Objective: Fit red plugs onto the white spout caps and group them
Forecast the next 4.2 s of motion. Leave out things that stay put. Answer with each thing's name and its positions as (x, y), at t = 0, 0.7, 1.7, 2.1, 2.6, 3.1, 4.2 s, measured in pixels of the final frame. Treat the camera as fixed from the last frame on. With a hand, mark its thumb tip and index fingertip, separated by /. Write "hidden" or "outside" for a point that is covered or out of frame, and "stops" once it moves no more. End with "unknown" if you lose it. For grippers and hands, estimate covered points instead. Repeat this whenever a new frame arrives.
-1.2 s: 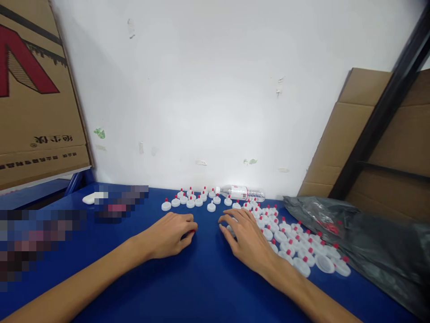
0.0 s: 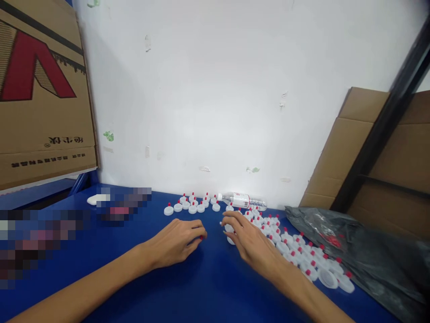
white spout cap: (229, 230) (227, 238) (220, 243) (219, 239) (216, 244) (214, 248) (217, 247)
small red plug: (203, 238) (205, 233) (208, 241) (211, 246) (216, 254) stops
left hand: (199, 239)/(206, 241) (205, 236)/(208, 236) (209, 243)/(211, 242) (212, 250)/(209, 247) (214, 255)/(223, 223) (211, 261)/(221, 231) (213, 261)/(217, 234)
right hand: (233, 232)/(221, 225) (224, 244)/(219, 232) (220, 250)/(215, 239) (219, 253)/(211, 232) (211, 276)/(207, 236) (210, 277)/(205, 240) (221, 252)/(208, 239)

